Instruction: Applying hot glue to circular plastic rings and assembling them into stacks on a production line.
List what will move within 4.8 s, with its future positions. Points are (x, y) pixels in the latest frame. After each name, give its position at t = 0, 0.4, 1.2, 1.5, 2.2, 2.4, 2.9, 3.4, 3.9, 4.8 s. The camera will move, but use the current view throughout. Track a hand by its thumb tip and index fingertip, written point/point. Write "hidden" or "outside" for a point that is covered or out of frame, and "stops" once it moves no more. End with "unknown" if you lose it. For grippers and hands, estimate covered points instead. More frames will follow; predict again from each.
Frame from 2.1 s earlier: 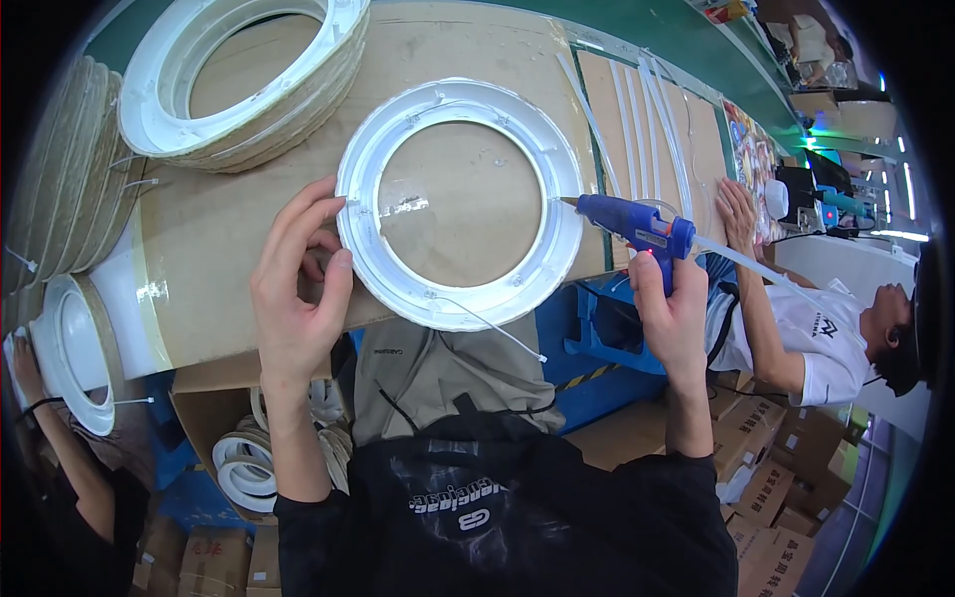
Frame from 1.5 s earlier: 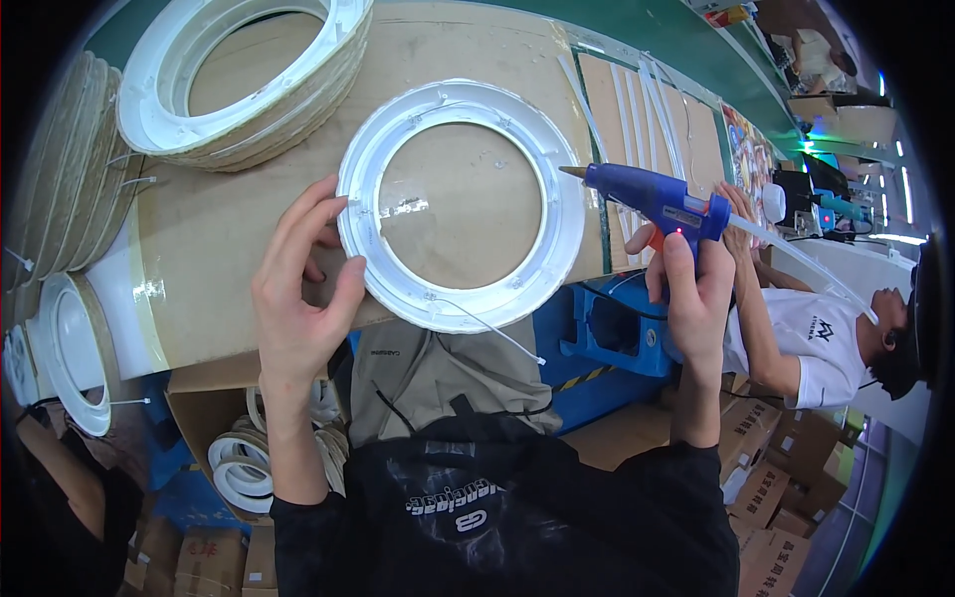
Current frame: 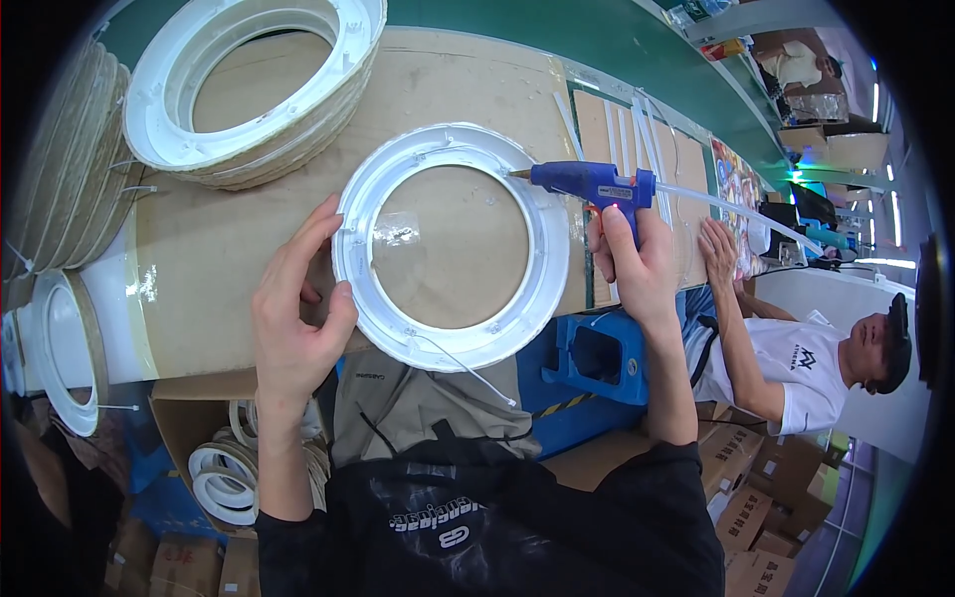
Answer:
blue hot glue gun: (594, 184) (594, 180) (592, 180) (597, 190) (614, 198) (617, 196) (617, 192) (601, 192) (595, 194) (609, 205)
white plastic ring: hidden (450, 247) (448, 248) (455, 246) (453, 253) (443, 271) (123, 406) (65, 346) (59, 341) (49, 362)
right hand: (608, 207)/(593, 229) (610, 203)/(595, 227) (607, 202)/(595, 226) (611, 214)/(598, 232) (625, 226)/(599, 212) (627, 225)/(604, 207) (625, 222)/(598, 204) (606, 220)/(587, 209) (602, 223)/(584, 213) (607, 239)/(590, 223)

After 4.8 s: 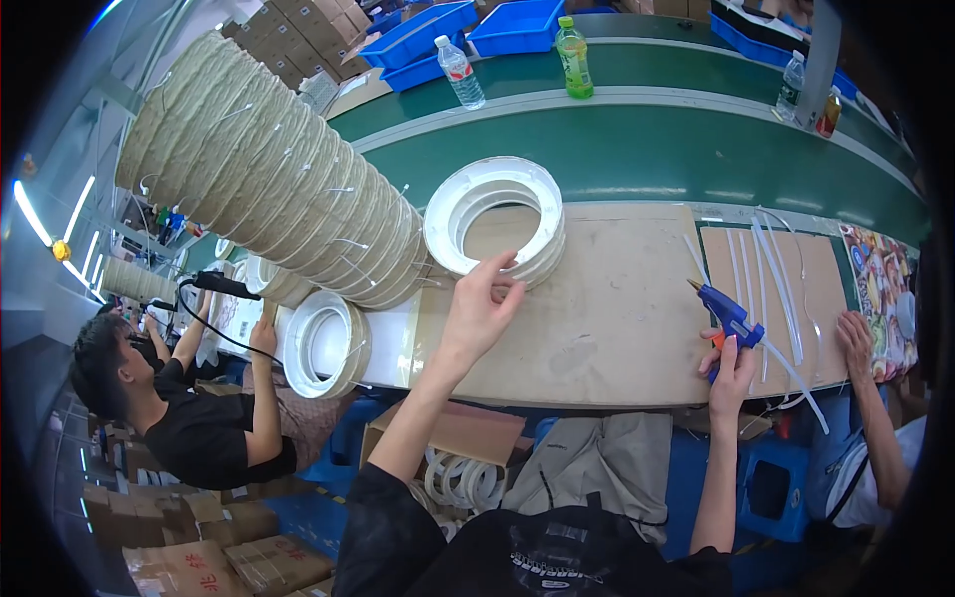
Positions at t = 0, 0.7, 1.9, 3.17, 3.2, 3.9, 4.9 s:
blue hot glue gun: (730, 315) (746, 315) (743, 312) (750, 316) (750, 316) (730, 320) (708, 277)
white plastic ring: (494, 216) (621, 369) (630, 358) (618, 369) (619, 368) (613, 370) (608, 365)
left hand: (516, 287)/(513, 252) (557, 349)/(556, 340) (563, 352)/(566, 314) (581, 302)/(599, 279) (574, 304)/(592, 282) (569, 306)/(580, 295) (577, 288)/(589, 279)
right hand: (727, 341)/(719, 332) (753, 336)/(733, 323) (751, 334)/(733, 325) (759, 338)/(741, 322) (759, 339)/(740, 323) (738, 338)/(719, 330) (818, 323)/(822, 315)

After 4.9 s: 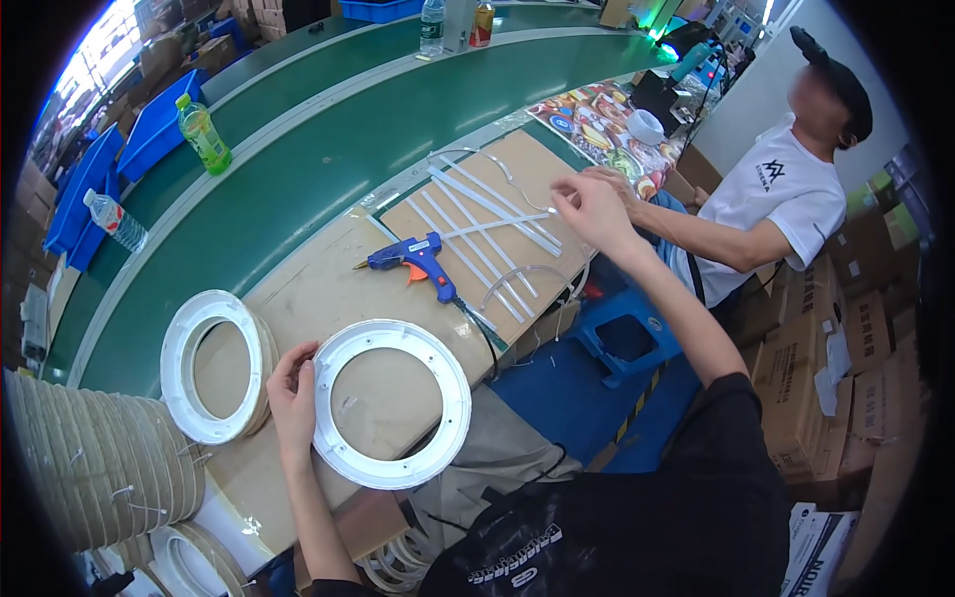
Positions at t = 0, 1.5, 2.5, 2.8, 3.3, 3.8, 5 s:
curved white LED strip with wires: (500, 167) (485, 137) (321, 381) (340, 410) (358, 389) (370, 369) (373, 366)
left hand: (309, 362)/(313, 345) (293, 370)/(295, 351) (269, 443)/(290, 425) (286, 489)/(306, 471) (281, 449)/(278, 430) (327, 432)/(316, 405) (325, 438)/(312, 402)
right hand: (554, 205)/(553, 194) (619, 42)/(590, 31) (432, 421)/(368, 353) (427, 473)/(368, 436) (451, 350)/(441, 354) (434, 346)/(418, 341) (435, 348)/(420, 345)

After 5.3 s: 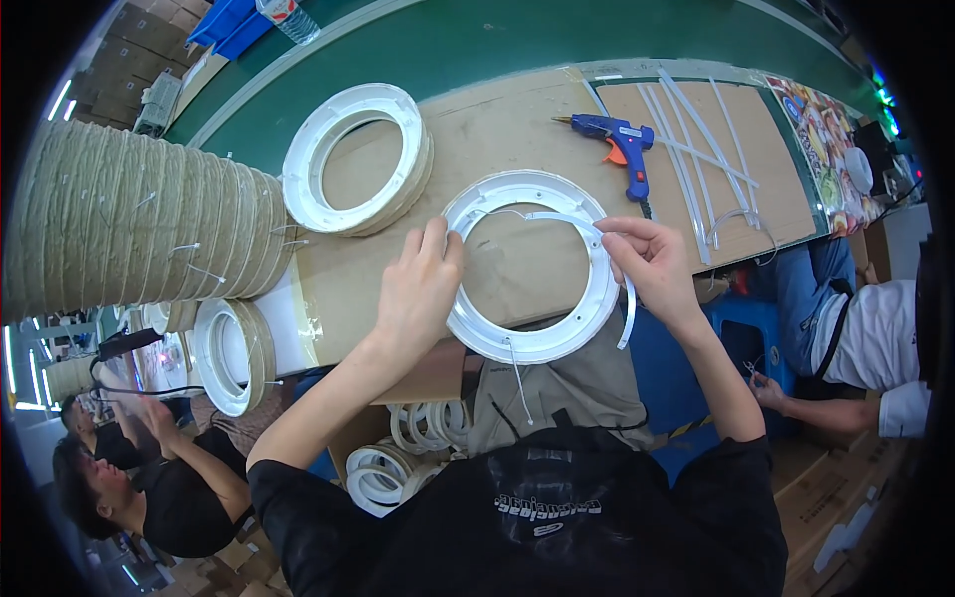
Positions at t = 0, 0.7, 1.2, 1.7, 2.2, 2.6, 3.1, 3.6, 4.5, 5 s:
curved white LED strip with wires: (530, 224) (522, 224) (525, 223) (527, 222) (526, 216) (529, 203) (522, 201) stops
left hand: (443, 274)/(449, 237) (461, 323)/(474, 232) (457, 325)/(459, 301) (461, 326)/(461, 304) (459, 318)/(481, 244) (475, 323)/(491, 232) (477, 325)/(482, 238) (480, 323)/(484, 248) (477, 323)/(488, 247) (476, 322)/(493, 241)
right hand: (606, 240)/(592, 230) (602, 240)/(589, 231) (602, 241)/(590, 232) (602, 241)/(587, 231) (604, 239)/(592, 225) (601, 228)/(597, 227) (600, 229)/(602, 227) (587, 254)/(596, 234) (576, 267)/(563, 226) (530, 244)/(522, 211)

